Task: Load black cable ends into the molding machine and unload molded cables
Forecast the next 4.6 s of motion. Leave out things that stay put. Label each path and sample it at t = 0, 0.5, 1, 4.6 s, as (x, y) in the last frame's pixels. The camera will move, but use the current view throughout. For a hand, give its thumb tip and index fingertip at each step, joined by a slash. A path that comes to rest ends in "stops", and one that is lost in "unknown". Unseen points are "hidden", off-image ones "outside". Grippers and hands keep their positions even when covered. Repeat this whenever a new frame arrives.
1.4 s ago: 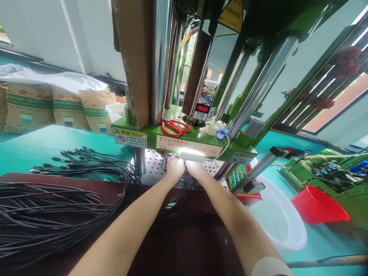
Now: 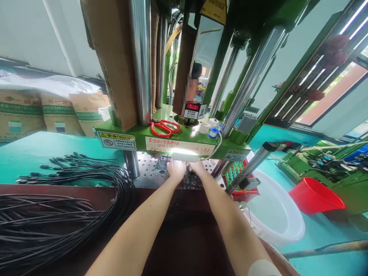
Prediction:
bunch of black cables: (189, 180) (185, 183) (185, 181) (185, 188)
left hand: (184, 160)/(184, 163) (182, 161)/(183, 162) (183, 159)/(184, 161) (72, 271)/(77, 249)
right hand: (189, 161)/(186, 165) (184, 159)/(182, 157) (186, 157)/(181, 156) (233, 275)/(230, 257)

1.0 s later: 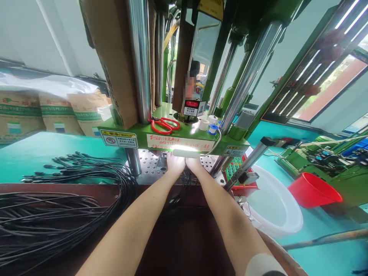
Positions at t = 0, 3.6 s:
left hand: (183, 156)/(184, 158) (81, 263)/(84, 243)
right hand: (187, 154)/(182, 154) (233, 264)/(231, 248)

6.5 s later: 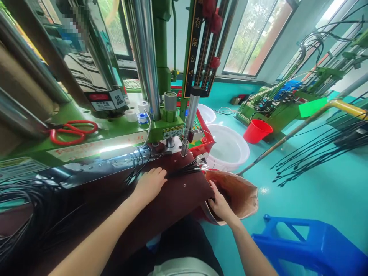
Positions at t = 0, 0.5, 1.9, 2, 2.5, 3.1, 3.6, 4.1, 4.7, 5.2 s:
bunch of black cables with metal plugs: (175, 172) (172, 175) (171, 227) (165, 230) (167, 235) (138, 206) (127, 214) (163, 202) (158, 200) (157, 196)
slotted metal fixture bar: hidden hidden hidden hidden hidden hidden (154, 164) (172, 175) (170, 173) (170, 173)
left hand: (164, 178)/(164, 178) (158, 182)/(158, 175) (171, 267)/(169, 261) (171, 240)/(171, 245) (174, 210)/(179, 217) (155, 196)/(160, 199) (150, 198)/(151, 204) (180, 197)/(175, 202) (171, 193)/(174, 196) (174, 190)/(169, 196)
right hand: (210, 199)/(208, 180) (204, 191)/(201, 176) (159, 235)/(144, 250) (156, 231)/(140, 236) (154, 202)/(142, 212) (160, 162)/(157, 154) (170, 169)/(170, 168) (184, 182)/(176, 180) (181, 186)/(175, 181) (183, 186)/(177, 177)

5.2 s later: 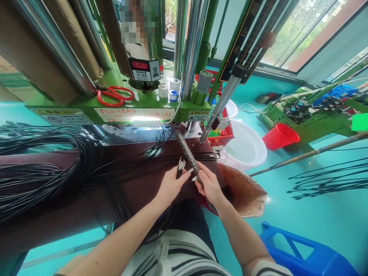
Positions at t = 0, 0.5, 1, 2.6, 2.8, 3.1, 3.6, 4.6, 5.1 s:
bunch of black cables with metal plugs: (180, 170) (180, 170) (167, 167) (167, 169) (169, 169) (174, 173) (176, 180) (174, 186) (164, 190)
slotted metal fixture bar: (189, 155) (186, 155) (191, 156) (184, 157) (183, 159) (182, 159) (181, 160) (177, 163) (184, 156)
left hand: (191, 171)/(185, 175) (190, 174)/(185, 178) (175, 161)/(177, 164) (172, 162)/(174, 167) (177, 164)/(175, 170) (182, 167)/(175, 173) (173, 160)/(174, 167) (168, 163)/(166, 178) (94, 211)/(117, 216)
right hand: (200, 170)/(194, 161) (197, 172)/(192, 161) (199, 170)/(195, 160) (196, 172)/(191, 163) (196, 174)/(190, 164) (196, 174)/(190, 165) (193, 174)/(188, 165) (193, 178)/(187, 168) (194, 171)/(192, 162)

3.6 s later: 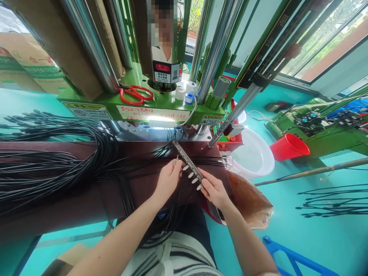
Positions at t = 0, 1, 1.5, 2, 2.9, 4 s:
bunch of black cables with metal plugs: (184, 182) (182, 189) (175, 192) (178, 188) (179, 184) (178, 187)
left hand: (183, 162)/(183, 169) (179, 165)/(176, 180) (116, 207)/(134, 214) (85, 163)/(77, 176) (175, 162)/(167, 168) (174, 161)/(168, 166)

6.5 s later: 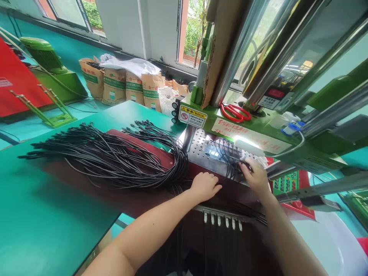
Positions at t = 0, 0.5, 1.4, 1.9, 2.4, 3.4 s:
bunch of black cables: (230, 163) (230, 163) (229, 172) (238, 176) (241, 223) (165, 139)
left hand: (222, 187)/(215, 185) (227, 177)/(223, 175) (236, 165)/(236, 164) (241, 164)/(247, 169) (264, 241)/(257, 251) (167, 137)/(159, 140)
right hand: (242, 165)/(241, 162) outside unknown

